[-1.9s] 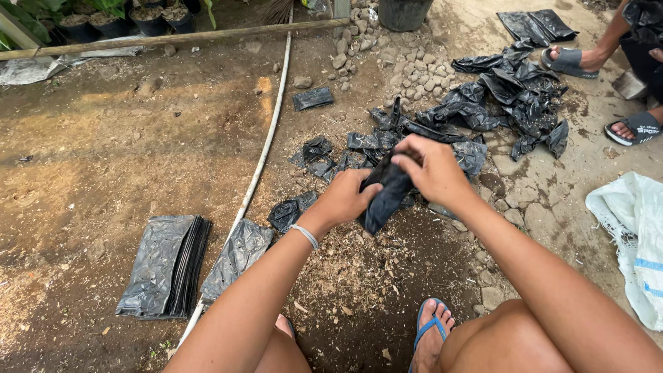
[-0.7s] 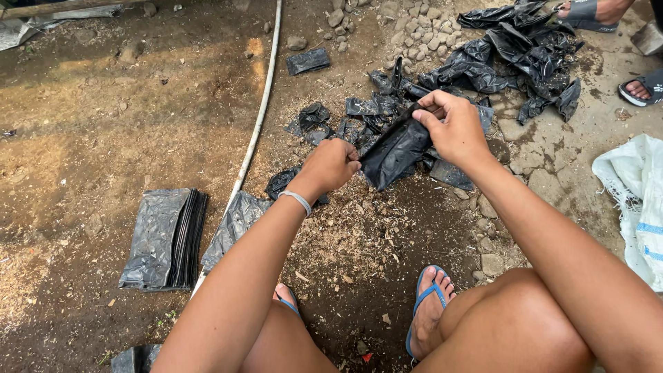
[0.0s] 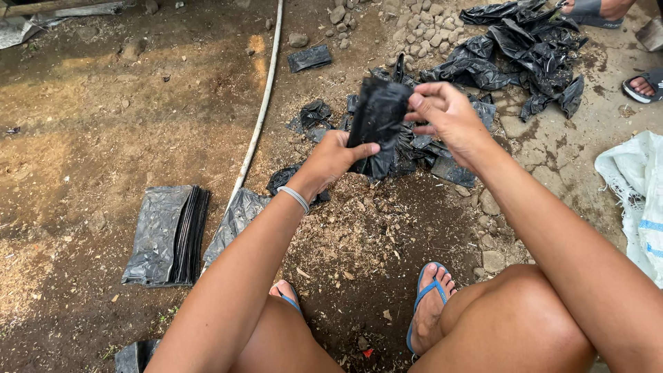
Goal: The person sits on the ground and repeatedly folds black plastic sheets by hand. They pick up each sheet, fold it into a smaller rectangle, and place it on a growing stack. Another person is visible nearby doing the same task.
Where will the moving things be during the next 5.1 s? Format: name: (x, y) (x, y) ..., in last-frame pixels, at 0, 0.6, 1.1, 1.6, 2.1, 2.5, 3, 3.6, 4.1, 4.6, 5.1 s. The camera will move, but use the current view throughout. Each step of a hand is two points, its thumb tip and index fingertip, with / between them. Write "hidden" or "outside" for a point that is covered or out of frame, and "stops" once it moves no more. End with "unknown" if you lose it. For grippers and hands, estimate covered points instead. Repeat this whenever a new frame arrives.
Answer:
small black plastic bag: (377, 122) (400, 118) (367, 128) (384, 169) (381, 190) (381, 188) (393, 195) (375, 207) (356, 166) (346, 188) (346, 188)
small black plastic bag: (282, 180) (282, 180) (282, 180) (282, 180) (282, 180) (282, 180) (282, 180) (266, 178) (280, 137) (302, 70) (311, 86)
left hand: (379, 152)/(374, 156) (381, 159)/(376, 153) (354, 131)/(349, 138) (340, 183)/(319, 184) (321, 182)/(304, 180) (275, 187)/(272, 180) (313, 198)/(299, 179) (300, 199)/(286, 193) (290, 167)/(287, 166) (286, 101)/(283, 108) (296, 105)/(295, 110)
right hand: (409, 104)/(408, 101) (412, 111)/(414, 115) (384, 153)/(390, 154) (402, 173)/(405, 168) (397, 190)/(394, 188) (396, 189)/(393, 188) (408, 185)/(404, 185) (393, 202)/(391, 200) (369, 166)/(371, 164) (337, 106)/(334, 88) (337, 92)/(335, 89)

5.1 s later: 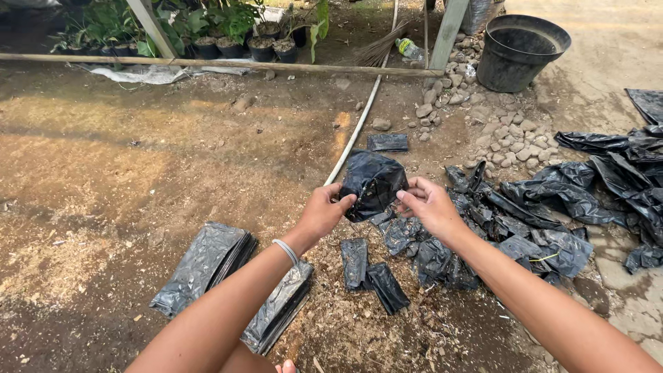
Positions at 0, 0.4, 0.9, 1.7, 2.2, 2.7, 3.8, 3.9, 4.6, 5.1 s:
small black plastic bag: (373, 185) (362, 187) (370, 189) (369, 202) (368, 197) (371, 198) (383, 214) (386, 217) (393, 194) (384, 194)
left hand: (355, 197)/(353, 200) (345, 193)/(343, 199) (337, 184)/(333, 185) (339, 188)/(334, 183) (347, 188)/(345, 192) (342, 188)/(335, 184) (366, 209)/(365, 198) (363, 204)/(362, 194) (348, 193)/(349, 190) (338, 189)/(337, 186)
right hand: (399, 194)/(398, 190) (394, 189)/(394, 188) (407, 194)/(410, 196) (402, 200)/(409, 198) (397, 206)/(401, 186) (402, 198)/(405, 192) (372, 201)/(379, 195) (379, 194)/(387, 191) (411, 189)/(415, 194) (404, 194)/(404, 195)

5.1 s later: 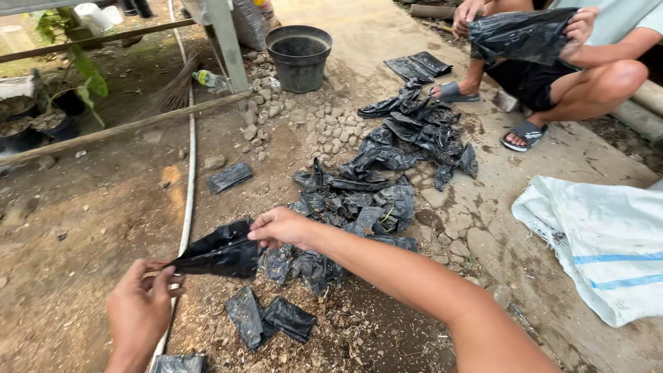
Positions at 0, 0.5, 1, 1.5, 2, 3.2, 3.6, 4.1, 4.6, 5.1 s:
small black plastic bag: (221, 252) (217, 252) (201, 242) (229, 266) (218, 271) (217, 270) (230, 257) (252, 241) (258, 241) (308, 302)
left hand: (171, 272)/(169, 268) (165, 264)/(165, 266) (143, 261)/(141, 263) (185, 264)/(181, 262) (159, 262)/(150, 270) (170, 258)/(163, 257) (206, 251)/(204, 251) (243, 267)/(236, 280) (239, 287)/(236, 294) (258, 325)/(253, 319)
right hand: (250, 235)/(252, 236) (240, 224)/(243, 235) (232, 233)/(240, 240) (226, 248)/(225, 227) (236, 252)/(237, 246) (233, 261)/(231, 240) (227, 244)/(220, 239) (240, 218)/(233, 212) (258, 240)/(254, 237) (306, 291)/(301, 288)

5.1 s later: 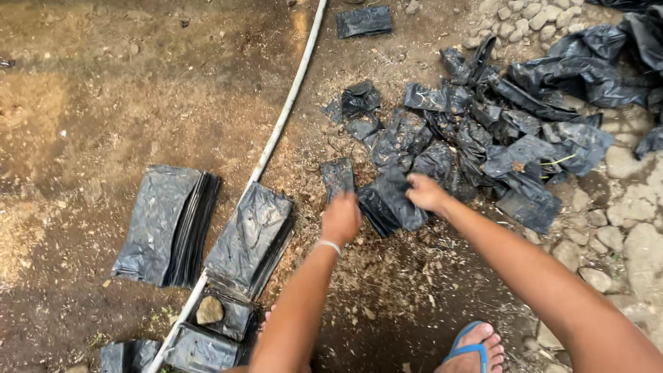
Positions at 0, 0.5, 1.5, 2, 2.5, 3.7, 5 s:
small black plastic bag: (399, 199) (372, 207) (393, 219) stops
small black plastic bag: (358, 99) (358, 99) (358, 99) (358, 99) (349, 102) (377, 69) (375, 78)
crumpled black plastic bag: hidden hidden hidden hidden hidden (482, 182) (502, 249)
left hand: (355, 204)/(350, 195) (376, 222)/(365, 217) (383, 217)/(376, 210) (380, 198)/(376, 188) (379, 186)/(378, 178) (352, 88)/(348, 78) (374, 99)/(370, 72)
right hand: (408, 192)/(403, 186) (378, 213)/(387, 202) (391, 187)/(399, 182) (361, 136)/(366, 105) (356, 117)/(356, 98) (461, 189)/(466, 172) (413, 106)/(412, 104)

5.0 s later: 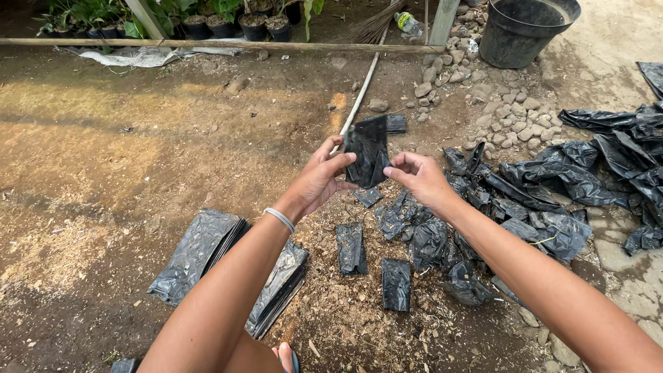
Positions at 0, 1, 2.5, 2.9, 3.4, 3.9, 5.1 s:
small black plastic bag: (366, 151) (379, 158) (369, 163) (373, 171) (379, 200) (357, 185) (377, 199)
left hand: (351, 152)/(353, 140) (355, 160)/(340, 149) (326, 154)/(322, 153) (337, 156)/(337, 155) (358, 170)/(357, 164) (323, 153)/(323, 154) (348, 167)/(349, 163)
right hand: (390, 169)/(390, 168) (404, 154)/(403, 154) (404, 165)/(402, 167) (402, 165)/(409, 153) (383, 184)/(386, 175) (394, 188)/(399, 185) (380, 188)/(381, 176)

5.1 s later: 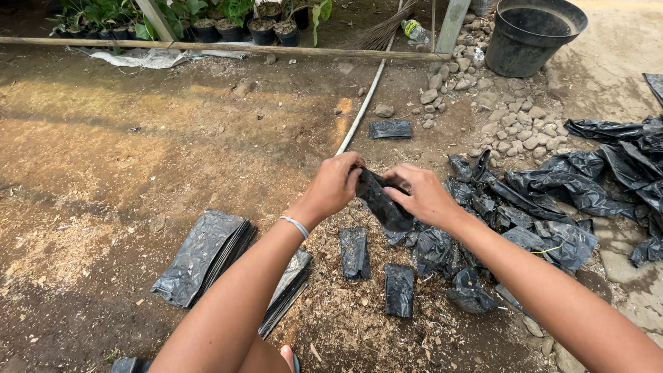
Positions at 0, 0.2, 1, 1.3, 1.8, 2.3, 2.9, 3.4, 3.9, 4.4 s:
small black plastic bag: (382, 201) (369, 196) (365, 158) (362, 160) (348, 167) (354, 158) (424, 177) (492, 255) (457, 231) (415, 209)
left hand: (355, 169)/(356, 164) (345, 160)/(342, 161) (327, 157)/(325, 159) (321, 158)/(319, 161) (309, 158)/(308, 158) (327, 179)/(329, 177) (400, 219)/(400, 206) (448, 309)/(447, 281) (425, 267)/(427, 265) (391, 237)/(392, 239)
right hand: (386, 191)/(387, 178) (390, 192)/(394, 185) (391, 166)/(399, 152) (394, 172)/(400, 171) (389, 174)/(395, 174) (369, 198)/(364, 200) (413, 211)/(413, 208) (530, 272)/(523, 287) (464, 263)/(457, 266) (467, 197)/(461, 205)

